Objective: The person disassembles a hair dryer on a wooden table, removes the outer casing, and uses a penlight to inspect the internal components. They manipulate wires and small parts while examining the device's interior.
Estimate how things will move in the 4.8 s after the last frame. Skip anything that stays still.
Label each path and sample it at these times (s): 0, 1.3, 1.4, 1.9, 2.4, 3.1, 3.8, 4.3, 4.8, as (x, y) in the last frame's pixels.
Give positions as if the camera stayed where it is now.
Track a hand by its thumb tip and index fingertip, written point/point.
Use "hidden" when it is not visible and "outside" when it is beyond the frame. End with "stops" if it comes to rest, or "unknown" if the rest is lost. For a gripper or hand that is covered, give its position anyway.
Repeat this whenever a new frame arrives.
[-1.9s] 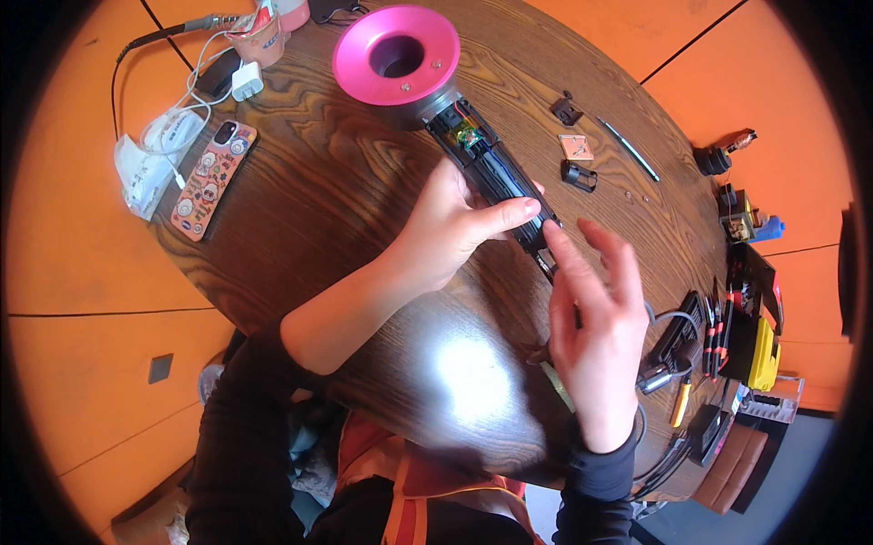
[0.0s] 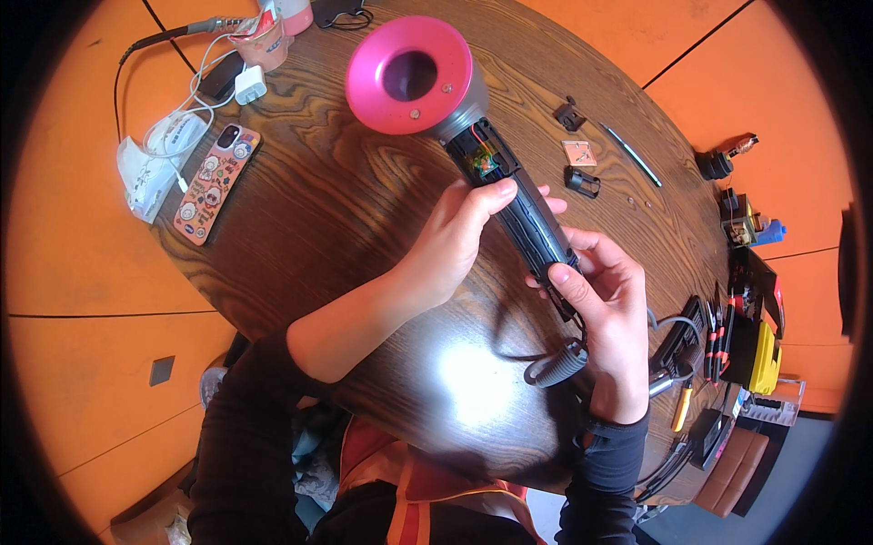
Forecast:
pink and black hair dryer: (467, 139) (471, 134) (454, 126) (452, 123) (495, 160) (516, 186) (488, 169) (511, 194) (501, 211)
left hand: (500, 178)/(543, 194) (541, 240)/(537, 190) (526, 214)/(528, 177) (514, 204)/(518, 168) (535, 265)/(533, 205) (532, 272)/(530, 189) (529, 234)/(532, 213) (549, 261)/(543, 233) (541, 280)/(535, 247)
right hand: (546, 270)/(548, 234) (559, 263)/(549, 227) (565, 269)/(566, 212) (523, 348)/(570, 256) (550, 295)/(566, 228) (536, 299)/(552, 232) (627, 201)/(617, 187) (635, 157)/(632, 138) (609, 155)/(609, 144)

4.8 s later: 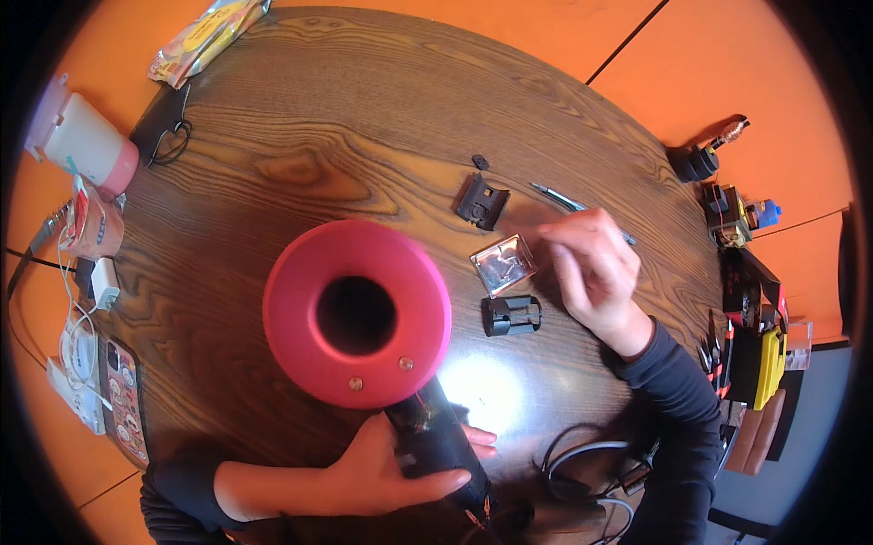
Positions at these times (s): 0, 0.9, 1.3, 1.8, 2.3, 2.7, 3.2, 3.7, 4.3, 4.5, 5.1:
pink and black hair dryer: (402, 388) (381, 400) (384, 402) (384, 403) (384, 400) (384, 397) (370, 315) (386, 259) (414, 257) (425, 258) (393, 247)
tiny metal screw: hidden hidden hidden hidden hidden hidden hidden (495, 340) (486, 372) (483, 388) (470, 359)
left hand: (464, 477)/(456, 426) (447, 491)/(450, 430) (448, 491)/(451, 433) (449, 491)/(451, 428) (449, 491)/(450, 432) (450, 491)/(451, 430) (460, 415)/(439, 362) (471, 369)/(442, 316) (483, 370)/(477, 352) (492, 377)/(479, 355) (460, 368)/(436, 312)
right hand: (553, 239)/(551, 229) (631, 183)/(623, 147) (560, 266)/(545, 253) (546, 262)/(537, 250) (524, 263)/(521, 249) (574, 217)/(575, 209) (537, 310)/(529, 294) (494, 355)/(497, 339) (488, 375)/(490, 361) (486, 380)/(487, 369) (590, 225)/(589, 198)

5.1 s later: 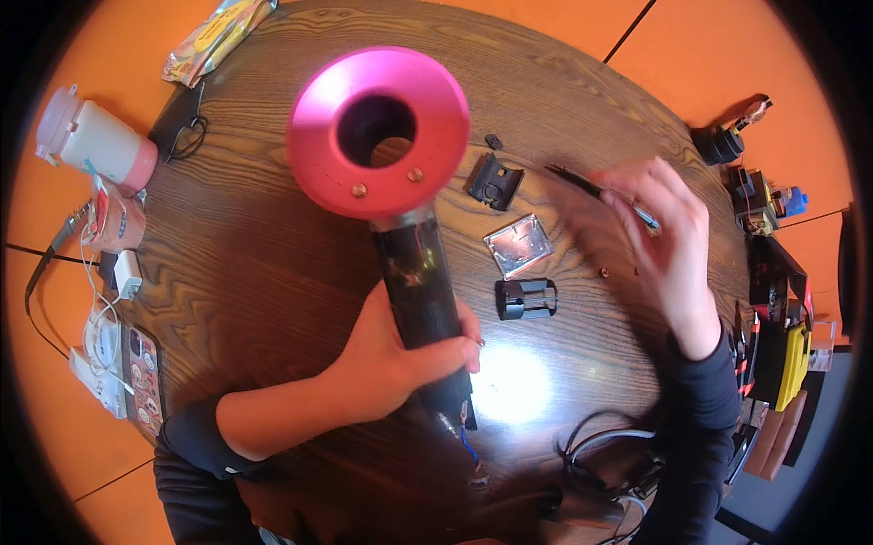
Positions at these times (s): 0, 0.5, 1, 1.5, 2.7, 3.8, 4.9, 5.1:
pink and black hair dryer: (404, 229) (405, 217) (409, 215) (410, 218) (427, 226) (424, 228) (441, 244) (451, 258)
gray pen-style screwdriver: (606, 196) (660, 187) (615, 286) (605, 294) (618, 349) (617, 349) (654, 360) (633, 322)
tiny metal screw: (482, 343) (479, 325) (482, 327) (483, 327) (483, 346) (489, 348) (526, 315) (493, 270)
left hand: (471, 353)/(448, 294) (471, 333)/(447, 278) (475, 331)/(454, 286) (475, 333)/(458, 283) (482, 342)/(472, 316) (483, 347)/(466, 308) (490, 366)/(474, 308) (494, 382)/(484, 328)
right hand: (609, 206)/(607, 178) (670, 176)/(656, 127) (627, 302)/(579, 257) (577, 318)/(558, 287) (548, 376)/(548, 340) (553, 382)/(560, 338) (597, 369)/(606, 325) (573, 330)/(579, 290)

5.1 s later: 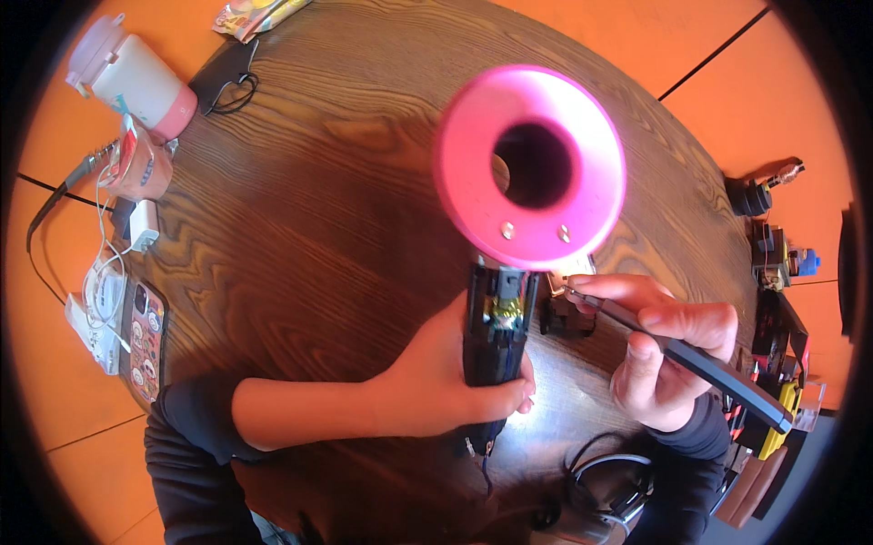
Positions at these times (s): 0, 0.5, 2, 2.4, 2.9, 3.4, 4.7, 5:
pink and black hair dryer: (506, 266) (521, 282) (523, 270) (510, 263) (505, 254) stops
gray pen-style screwdriver: (675, 352) (649, 381) (675, 309) (657, 311) (666, 267) (665, 278) (674, 287) (674, 270)
left hand: (531, 392)/(525, 339) (535, 404)/(527, 329) (525, 384)/(532, 313) (527, 374)/(522, 315) stops
right hand: (625, 352)/(637, 317) (560, 360)/(578, 338) (601, 323)/(613, 276) (604, 324)/(688, 315) (635, 291)/(764, 253) (603, 296)/(699, 249) (640, 279)/(822, 212) (626, 277)/(811, 193)

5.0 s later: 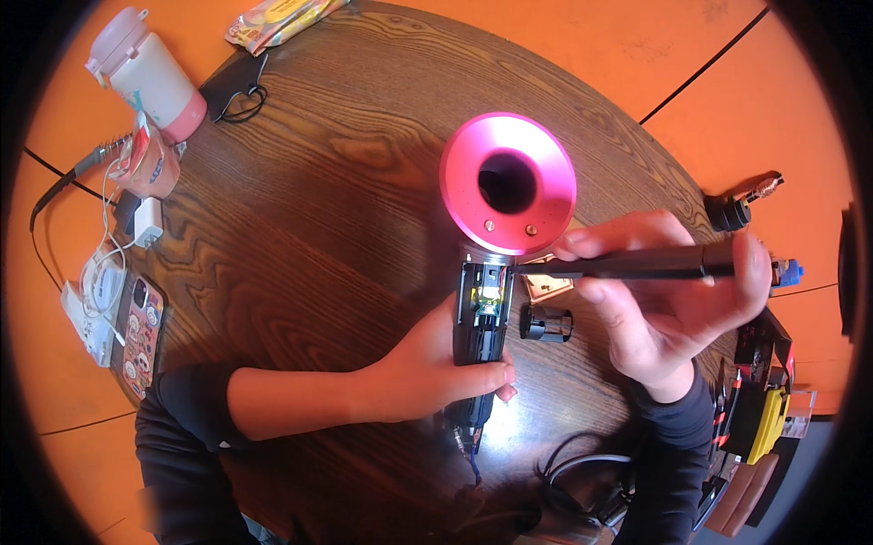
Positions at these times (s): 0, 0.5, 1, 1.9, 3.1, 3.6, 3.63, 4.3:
gray pen-style screwdriver: (630, 264) (633, 263) (628, 272) (628, 277) (623, 277) (616, 258) (617, 259) (610, 294)
right hand: (592, 276)/(752, 186) (574, 277)/(737, 190) (580, 280)/(751, 189) (568, 297)/(707, 203) (567, 287)/(655, 193) (556, 291)/(563, 219) (557, 293)/(560, 223) (551, 308)/(542, 268)

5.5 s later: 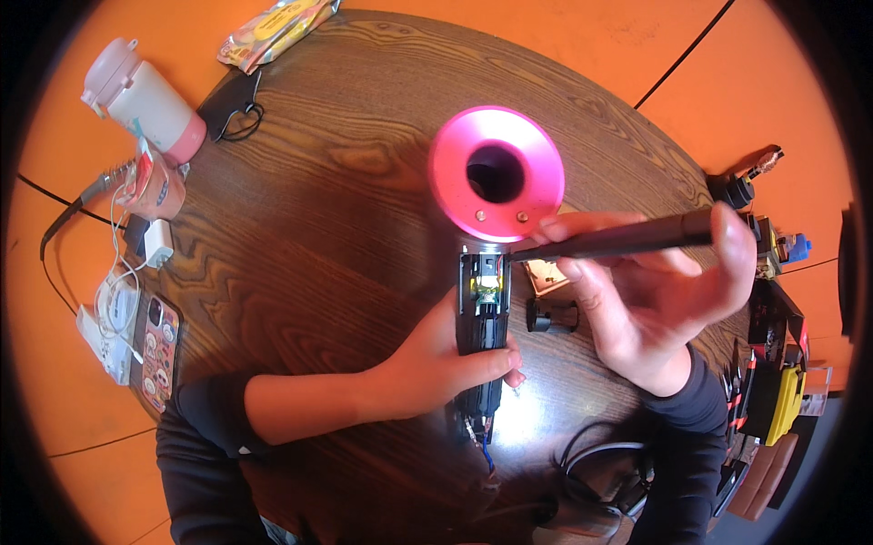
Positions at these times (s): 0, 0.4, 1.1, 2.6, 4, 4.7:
gray pen-style screwdriver: (617, 241) (685, 160) (607, 193) (583, 206) (588, 205) (645, 202)
left hand: (516, 359)/(510, 328) (509, 365)/(503, 313) (484, 349)/(452, 245) (493, 360)/(455, 251) unknown
right hand: (579, 270)/(675, 197) (703, 162)/(742, 105) (618, 187)/(639, 144) (589, 205)/(628, 149) (604, 198)/(626, 151) (634, 199)/(653, 127)

